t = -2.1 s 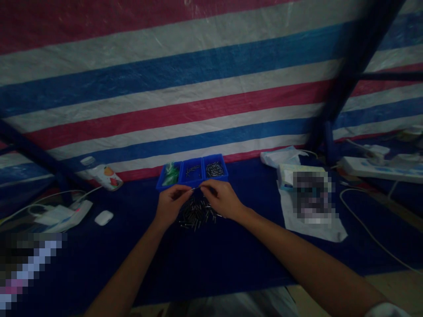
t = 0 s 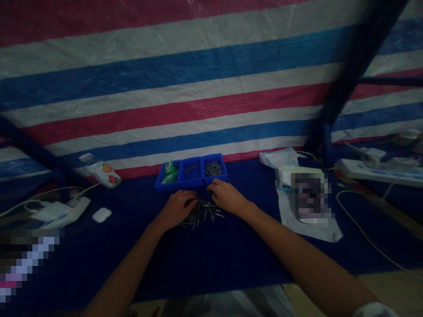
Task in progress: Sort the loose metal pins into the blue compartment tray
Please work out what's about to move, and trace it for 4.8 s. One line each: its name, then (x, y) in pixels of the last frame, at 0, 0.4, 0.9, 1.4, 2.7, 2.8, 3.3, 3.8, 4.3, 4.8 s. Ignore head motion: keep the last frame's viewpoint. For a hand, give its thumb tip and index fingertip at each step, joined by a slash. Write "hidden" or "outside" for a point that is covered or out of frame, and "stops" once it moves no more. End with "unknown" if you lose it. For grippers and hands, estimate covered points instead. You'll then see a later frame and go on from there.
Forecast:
thin metal pin: hidden (204, 180) (214, 173) hidden hidden hidden hidden hidden hidden hidden
thin metal pin: hidden hidden hidden hidden (202, 193) (199, 191) (212, 175) hidden hidden hidden
left hand: (198, 200)/(201, 199) (198, 201)/(202, 196) (198, 202)/(202, 198) (197, 200)/(200, 200) (197, 199)/(200, 200) (197, 199)/(199, 200) (193, 195)/(195, 195) (188, 197)/(191, 197) stops
right hand: (215, 193)/(207, 191) (208, 183)/(201, 180) (216, 169)/(217, 177) (205, 197)/(202, 198) (206, 188)/(200, 189) (205, 185)/(201, 184) (216, 171)/(216, 177) (201, 202)/(197, 197) (202, 204)/(201, 202) (201, 204)/(201, 204)

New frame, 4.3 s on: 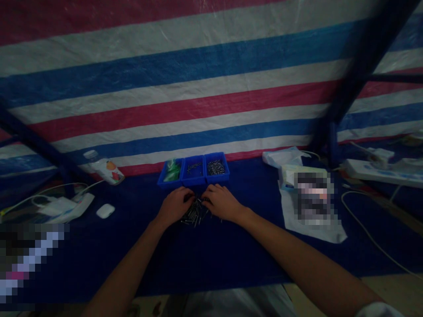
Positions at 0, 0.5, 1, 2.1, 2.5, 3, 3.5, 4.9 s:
thin metal pin: hidden hidden (203, 189) (206, 174) (217, 171) hidden hidden hidden
right hand: (204, 202)/(203, 200) (204, 202)/(203, 202) (204, 187)/(203, 187) (210, 174)/(206, 174) (218, 166)/(219, 175) (211, 179)/(210, 174) (198, 207)/(199, 199) (208, 204)/(201, 203)

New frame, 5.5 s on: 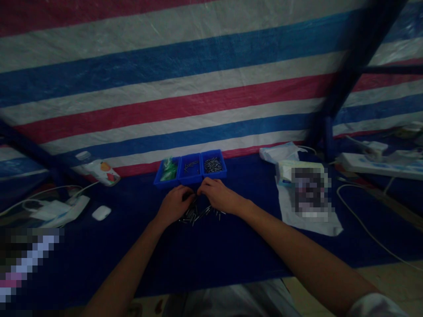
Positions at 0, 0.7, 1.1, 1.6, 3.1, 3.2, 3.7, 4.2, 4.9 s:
right hand: (209, 193)/(197, 195) (204, 174)/(204, 181) (201, 201)/(195, 198) (205, 199)/(198, 202) (207, 176)/(209, 179) (204, 187)/(206, 186) (200, 201)/(198, 198) (205, 198)/(203, 199) (199, 187)/(196, 189)

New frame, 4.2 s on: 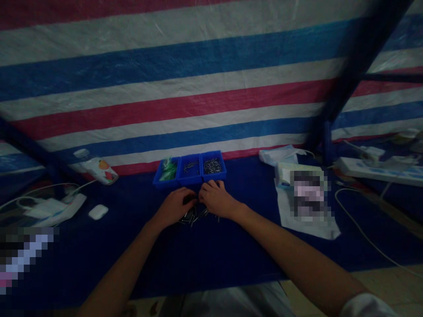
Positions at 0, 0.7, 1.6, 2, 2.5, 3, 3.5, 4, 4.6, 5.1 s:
thin metal pin: hidden hidden hidden hidden hidden (194, 184) (199, 177) (198, 175) (193, 188) hidden
left hand: (196, 199)/(198, 198) (196, 194)/(198, 196) (196, 194)/(195, 191) (196, 199)/(196, 199) (194, 198)/(196, 201) (194, 196)/(194, 199) (192, 191)/(193, 195) (188, 187)/(189, 191) (191, 193)/(192, 193) (182, 184)/(177, 180)
right hand: (204, 198)/(202, 199) (199, 187)/(195, 189) (207, 176)/(206, 176) (200, 201)/(198, 199) (202, 193)/(200, 193) (198, 185)/(192, 184) (201, 179)/(201, 174) (200, 174)/(202, 183) (196, 191)/(191, 190) (199, 181)/(203, 189)

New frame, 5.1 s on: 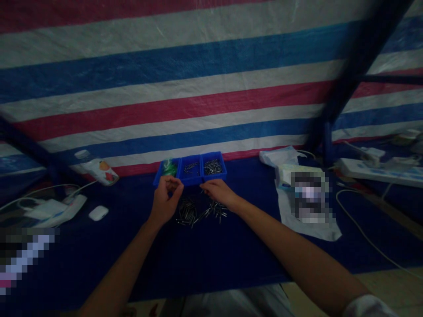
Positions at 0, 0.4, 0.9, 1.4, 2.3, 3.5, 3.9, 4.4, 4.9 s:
thin metal pin: hidden hidden hidden hidden hidden (198, 194) (197, 197) (207, 184) hidden
left hand: (182, 185)/(177, 181) (189, 195)/(187, 196) (192, 202)/(193, 204) (195, 199)/(195, 203) (188, 191)/(189, 193) (192, 197)/(192, 200) stops
right hand: (199, 182)/(203, 190) (197, 198)/(196, 194) (201, 201)/(199, 203) (203, 193)/(199, 196) (211, 169)/(211, 178) (201, 191)/(199, 195) (200, 193)/(197, 195) (208, 174)/(214, 181) (211, 182)/(211, 184)

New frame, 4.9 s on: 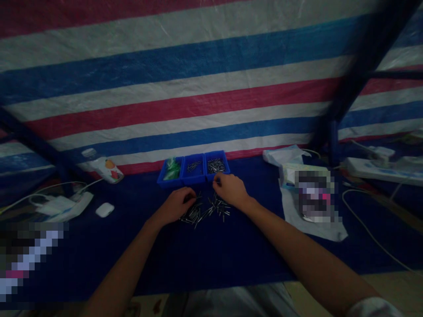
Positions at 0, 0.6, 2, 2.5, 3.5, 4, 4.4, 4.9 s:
thin metal pin: hidden hidden (210, 180) (216, 167) hidden hidden hidden hidden
right hand: (215, 182)/(214, 183) (221, 186)/(219, 186) (211, 172)/(213, 181) (217, 166)/(216, 170) (213, 191)/(207, 191) (227, 180)/(224, 177) (326, 241)/(327, 228) (324, 242)/(326, 220)

